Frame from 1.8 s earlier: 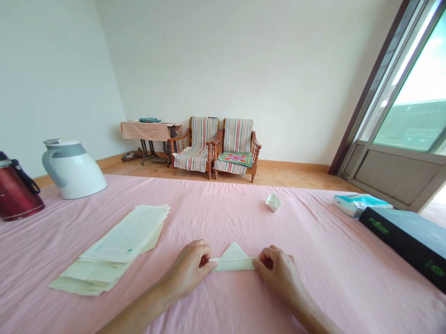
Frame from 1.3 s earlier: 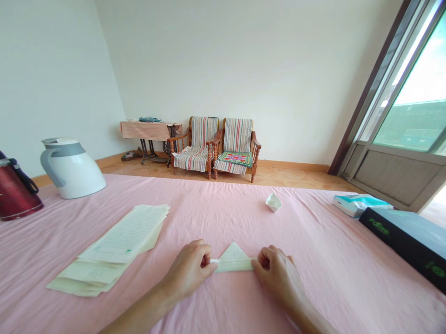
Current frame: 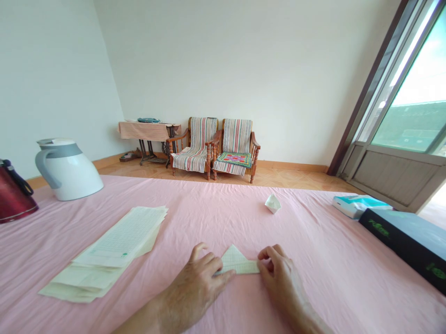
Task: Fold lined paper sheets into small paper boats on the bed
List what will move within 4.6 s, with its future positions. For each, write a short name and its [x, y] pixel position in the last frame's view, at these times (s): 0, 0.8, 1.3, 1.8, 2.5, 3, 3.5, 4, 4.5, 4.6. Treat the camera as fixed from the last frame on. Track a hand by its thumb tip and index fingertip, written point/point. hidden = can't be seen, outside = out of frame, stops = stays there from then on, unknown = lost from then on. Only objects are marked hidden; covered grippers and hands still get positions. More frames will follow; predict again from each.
left hand: [227, 280]/[234, 280] [224, 280]/[235, 275] [224, 281]/[235, 277] [223, 283]/[230, 281] [214, 281]/[214, 290] [216, 273]/[215, 285] [217, 278]/[220, 279] [212, 277]/[225, 260] [222, 276]/[229, 280] [222, 277]/[233, 275]
right hand: [265, 264]/[260, 266] [254, 284]/[240, 267] [247, 288]/[232, 273] [244, 286]/[235, 274] [254, 284]/[248, 271] [260, 278]/[248, 272] [258, 276]/[249, 267] [257, 277]/[249, 256] [256, 284]/[245, 258] [255, 285]/[244, 257]

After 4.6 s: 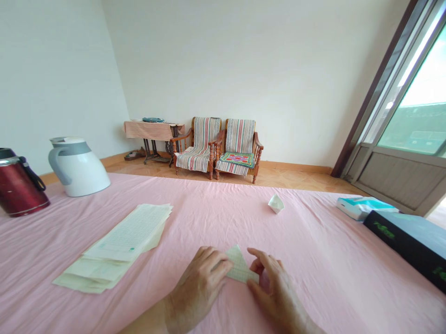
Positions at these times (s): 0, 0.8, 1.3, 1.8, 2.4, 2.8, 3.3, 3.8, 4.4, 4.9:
folded lined paper sheet: [238, 265] [237, 264] [238, 262] [239, 266] [236, 271] stops
left hand: [226, 273]/[237, 271] [222, 269]/[236, 252] [233, 279]/[239, 279] [237, 283]/[240, 289] [227, 306]/[234, 272] [230, 289]/[231, 281] [220, 284]/[230, 275] [222, 284]/[233, 273] [223, 283]/[234, 273] [224, 281]/[232, 276]
right hand: [259, 282]/[248, 255] [260, 280]/[253, 270] [263, 279]/[256, 281] [266, 272]/[259, 272] [261, 276]/[256, 269] [258, 271]/[258, 266] [259, 274]/[257, 268] [258, 272]/[256, 265] [261, 279]/[251, 273] [251, 294]/[248, 276]

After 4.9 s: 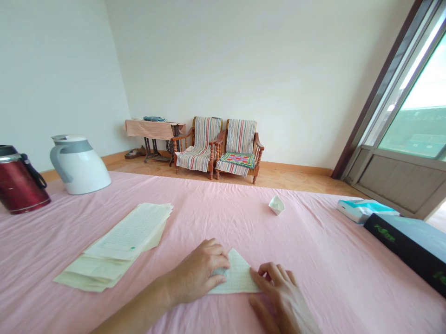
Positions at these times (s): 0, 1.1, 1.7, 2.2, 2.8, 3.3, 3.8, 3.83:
left hand: [225, 282]/[232, 277] [238, 273]/[256, 269] [238, 273]/[253, 269] [222, 257]/[234, 262] [212, 281]/[205, 272] [212, 277]/[211, 281] [210, 297]/[220, 292] [210, 298]/[221, 291]
right hand: [252, 295]/[248, 277] [255, 289]/[250, 274] [258, 291]/[254, 272] [258, 292]/[254, 279] [260, 292]/[252, 287] [262, 292]/[253, 288] [261, 292]/[250, 279] [261, 292]/[250, 279]

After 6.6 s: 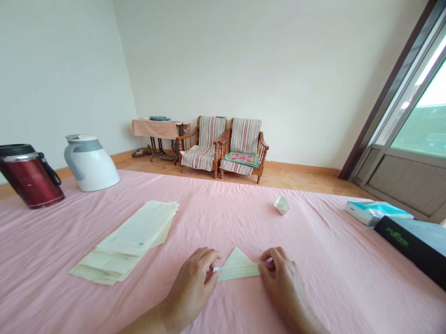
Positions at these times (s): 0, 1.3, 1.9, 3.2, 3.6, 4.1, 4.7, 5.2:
folded lined paper sheet: [238, 265] [239, 265] [242, 259] [245, 270] [247, 281] [244, 280] [246, 282] [247, 282]
left hand: [211, 273]/[223, 264] [224, 276]/[224, 290] [226, 272]/[229, 279] [222, 263]/[229, 274] [226, 267]/[233, 264] [236, 275]/[241, 282] [240, 281]/[255, 279] [245, 285]/[256, 281]
right hand: [266, 264]/[263, 268] [262, 287]/[254, 273] [233, 302]/[230, 268] [266, 286]/[256, 272] [265, 270]/[264, 259] [262, 279]/[257, 273] [270, 274]/[258, 268] [269, 271]/[262, 273]

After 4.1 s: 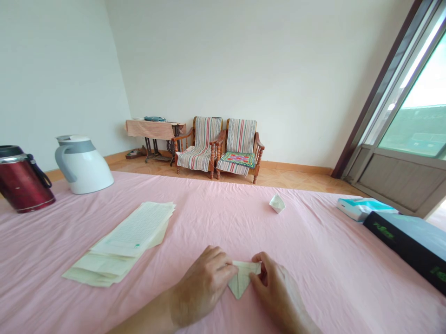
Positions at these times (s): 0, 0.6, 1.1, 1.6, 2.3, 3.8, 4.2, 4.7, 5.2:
left hand: [233, 271]/[237, 279] [236, 277]/[250, 275] [241, 281]/[252, 277] [240, 284]/[250, 281] [238, 284]/[251, 280] [239, 284]/[250, 283] [203, 260]/[218, 250] [203, 274]/[220, 263] [211, 269]/[216, 276]
right hand: [257, 275]/[252, 269] [265, 270]/[253, 264] [264, 267]/[258, 269] [264, 267]/[261, 266] [261, 271]/[258, 271] [266, 284]/[250, 269] [262, 288]/[251, 270] stops

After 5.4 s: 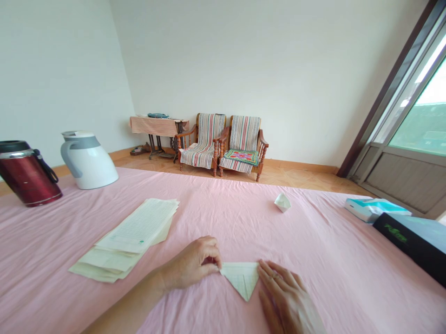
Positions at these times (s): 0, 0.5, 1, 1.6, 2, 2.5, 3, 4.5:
folded lined paper sheet: [242, 277] [243, 277] [243, 277] [243, 277] [242, 277] [243, 276] [242, 277] [234, 310]
left hand: [218, 268]/[220, 275] [214, 267]/[220, 270] [216, 267]/[222, 274] [220, 272]/[222, 269] [214, 265]/[222, 266] [208, 265]/[222, 261] [217, 266]/[220, 265] [230, 284]/[231, 275]
right hand: [269, 289]/[257, 270] [270, 289]/[258, 268] [269, 290]/[257, 269] [270, 289]/[258, 269] [269, 288]/[258, 268] [272, 288]/[260, 269] [271, 288]/[257, 268] [254, 305]/[248, 272]

